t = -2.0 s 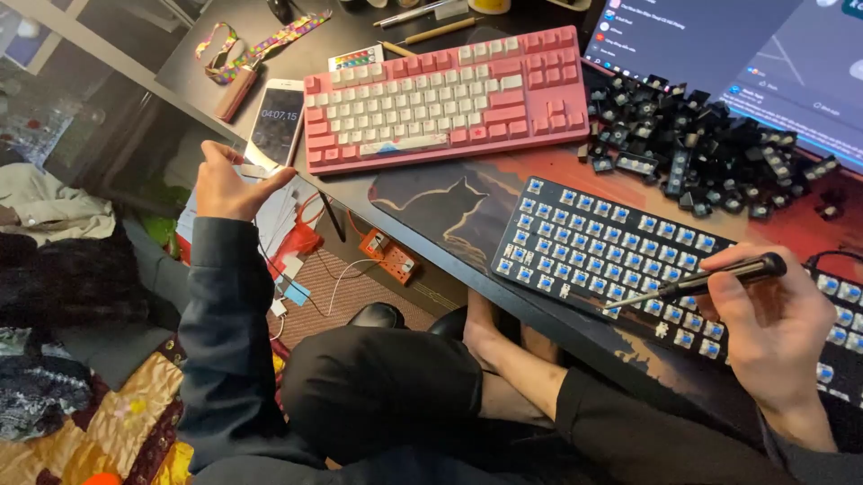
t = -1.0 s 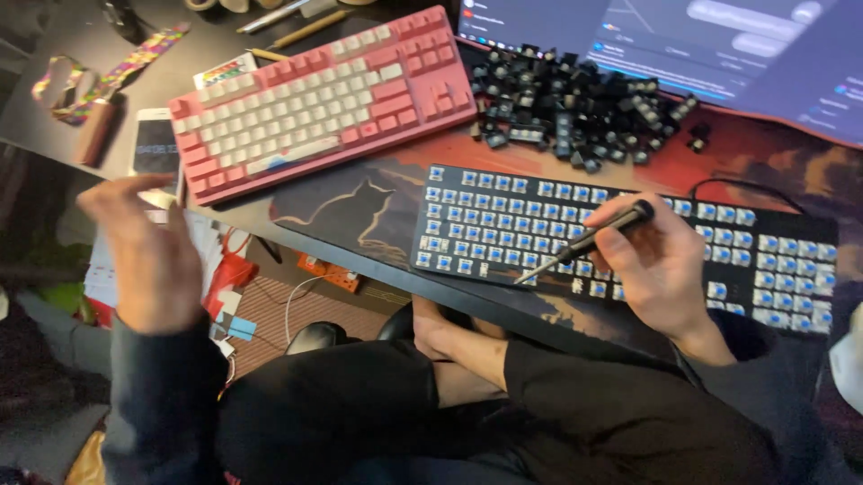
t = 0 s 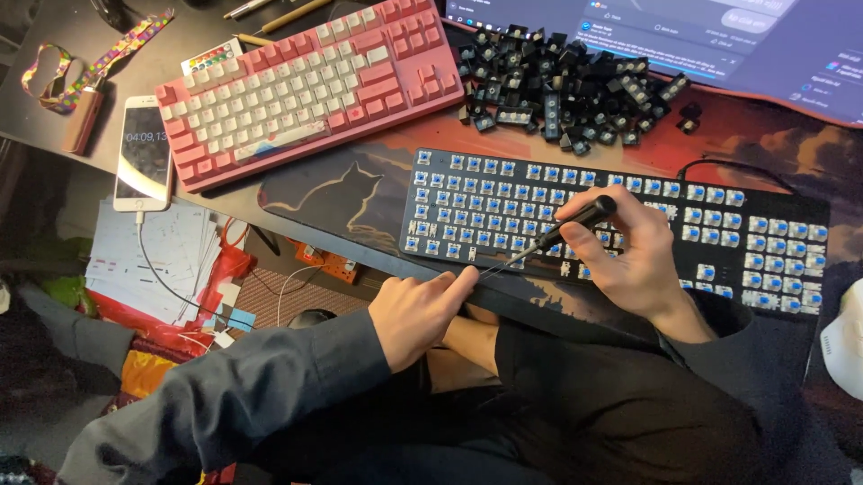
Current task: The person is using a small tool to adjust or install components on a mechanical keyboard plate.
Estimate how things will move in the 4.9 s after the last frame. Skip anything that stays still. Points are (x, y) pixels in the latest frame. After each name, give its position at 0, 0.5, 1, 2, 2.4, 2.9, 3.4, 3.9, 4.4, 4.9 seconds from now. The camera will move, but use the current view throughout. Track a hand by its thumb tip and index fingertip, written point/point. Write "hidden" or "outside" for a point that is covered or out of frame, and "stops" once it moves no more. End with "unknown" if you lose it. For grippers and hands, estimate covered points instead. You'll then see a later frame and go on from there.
black-handled screwdriver: (550, 237) (551, 241) (547, 244) (513, 265) (505, 268) (485, 278) (490, 276) stops
left hand: (455, 295)/(461, 284) (445, 295)/(469, 271) (448, 300)/(469, 272) (445, 302)/(458, 278) (448, 297)/(456, 282) (451, 293)/(454, 282) (450, 294)/(455, 280) (451, 295)/(458, 281) (449, 296)/(459, 270) (448, 302)/(465, 254)
right hand: (568, 224)/(562, 214) (565, 230)/(563, 218) (541, 248)/(556, 230) (509, 263)/(549, 256) (506, 273)/(540, 271) (526, 299)/(476, 257) (536, 286)/(483, 240) (537, 268)/(484, 227) (501, 256)/(523, 238) (503, 258)/(486, 221)

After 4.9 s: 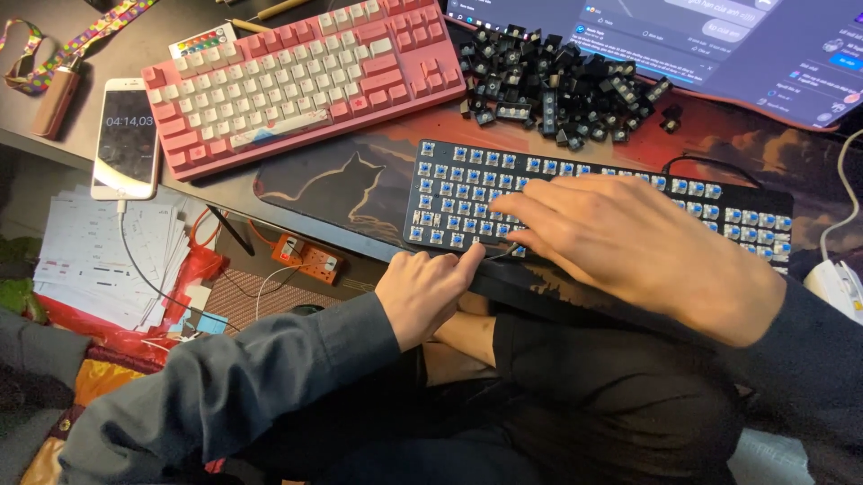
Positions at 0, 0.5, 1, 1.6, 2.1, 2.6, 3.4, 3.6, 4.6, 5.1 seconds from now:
black-handled screwdriver: (512, 248) (519, 247) (530, 238) (578, 238) (639, 351) (629, 363) (627, 363) (626, 361) (561, 242) (545, 245)
left hand: (454, 289)/(472, 240) (450, 284)/(469, 241) (452, 280)/(469, 240) stops
right hand: (523, 236)/(506, 202) (528, 246)/(493, 198) (521, 250)/(519, 215) (586, 255)/(586, 229) (651, 372)/(673, 348) (636, 387)/(651, 355) (635, 388)/(647, 359) (635, 386)/(648, 359) (581, 248)/(593, 229) (559, 256)/(569, 237)

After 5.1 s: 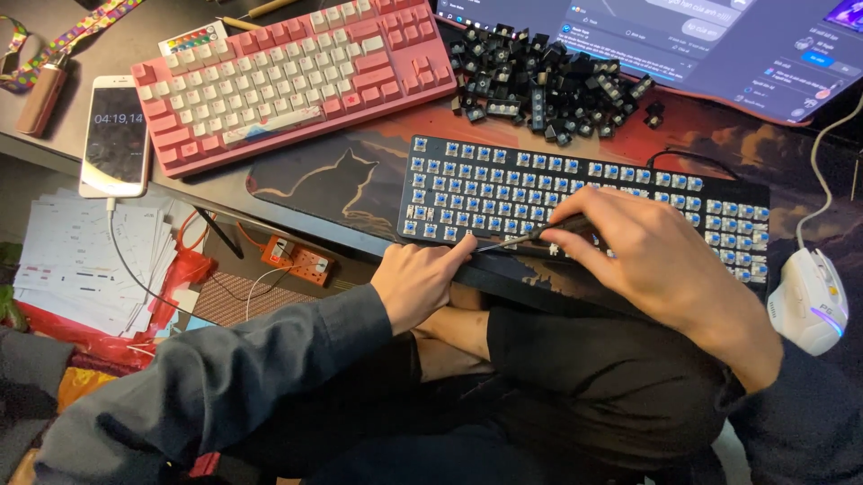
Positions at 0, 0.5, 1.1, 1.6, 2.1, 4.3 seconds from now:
black-handled screwdriver: (539, 233) (520, 237) (512, 232) (498, 243) (511, 230) (861, 175)
left hand: (445, 268)/(463, 236) (444, 268)/(463, 233) (441, 268)/(461, 234) (444, 267)/(462, 236) (445, 267)/(462, 235) (320, 177)/(324, 134)
right hand: (554, 243)/(562, 225) (530, 244)/(531, 225) (526, 232)/(510, 201) (515, 229)/(527, 210) (522, 239)/(509, 195) (862, 168)/outside

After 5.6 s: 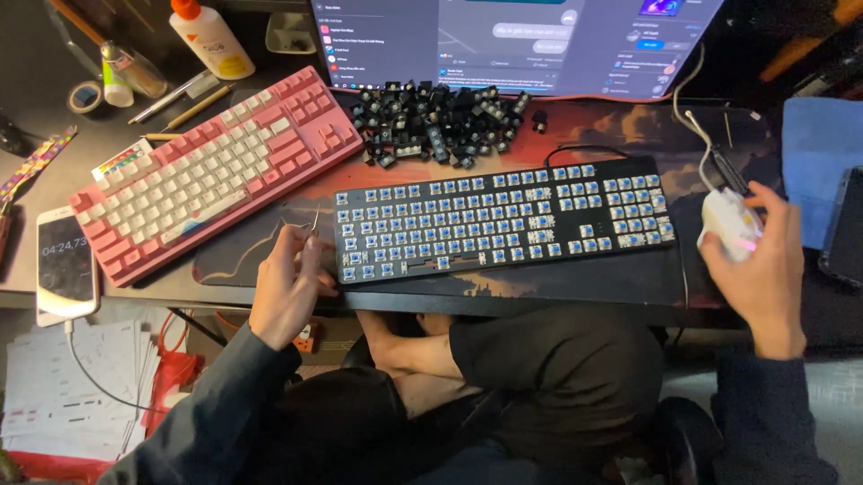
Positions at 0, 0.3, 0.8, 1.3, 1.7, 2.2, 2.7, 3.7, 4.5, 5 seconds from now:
white computer mouse: (731, 225) (758, 209) (742, 213) (739, 214) (672, 250) (672, 250) hidden hidden hidden hidden
black tweezers: (307, 237) (303, 232) (310, 235) (328, 230) (382, 247) (546, 317) (428, 328) (401, 325) (408, 330) (420, 322)
left hand: (315, 245)/(316, 247) (310, 241)/(316, 249) (315, 243)/(319, 251) (338, 251)/(339, 243) (382, 265)/(384, 253) (365, 302)/(331, 184) (386, 301)/(352, 196) (381, 315)/(360, 201) (379, 314)/(365, 207) (383, 294)/(386, 275)
right hand: (715, 240)/(753, 187) (748, 220)/(766, 187) (733, 225)/(746, 187) (739, 215)/(738, 198) (401, 278)/(371, 233) (560, 339)/(537, 312) (428, 343)/(431, 329) (398, 334)/(402, 321) (400, 331)/(405, 322) (418, 332)/(420, 335)

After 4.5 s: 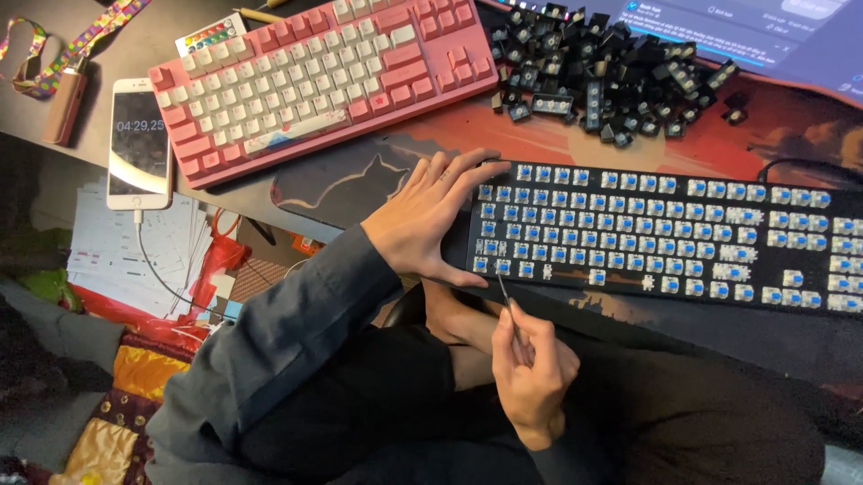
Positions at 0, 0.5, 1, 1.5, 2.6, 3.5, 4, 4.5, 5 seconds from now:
black tweezers: (512, 317) (531, 313) (528, 316) (606, 352) (512, 138) (558, 176) (554, 181) stops
left hand: (479, 287)/(500, 163) (498, 273)/(512, 254) (472, 237)/(494, 226) (372, 131)/(374, 125) (382, 139)/(365, 147) (420, 208)/(440, 185) (426, 203)/(424, 197) (428, 203)/(427, 203) (426, 206)/(430, 203)
right hand: (502, 315)/(512, 308) (526, 324)/(527, 327) (525, 337)/(526, 327) (646, 392)/(643, 357) (530, 174)/(534, 153) (532, 163)/(523, 189) (526, 167)/(520, 198) stops

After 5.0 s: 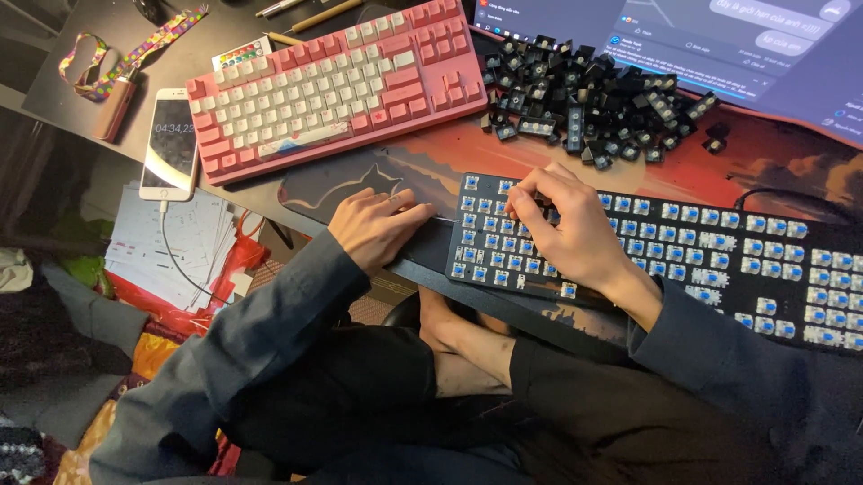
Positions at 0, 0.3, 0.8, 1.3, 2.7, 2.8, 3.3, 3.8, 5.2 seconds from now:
thin metal stabilizer wire: (442, 218) (442, 220) (442, 212) hidden (463, 186) (464, 185) (470, 165) (472, 164) hidden
left hand: (422, 216)/(428, 213) (420, 217)/(435, 211) (418, 219)/(429, 212) (364, 171)/(362, 161) (465, 175)/(452, 180) (463, 180)/(454, 182) (465, 156)/(462, 155) (466, 155)/(471, 150) (366, 115)/(366, 133)

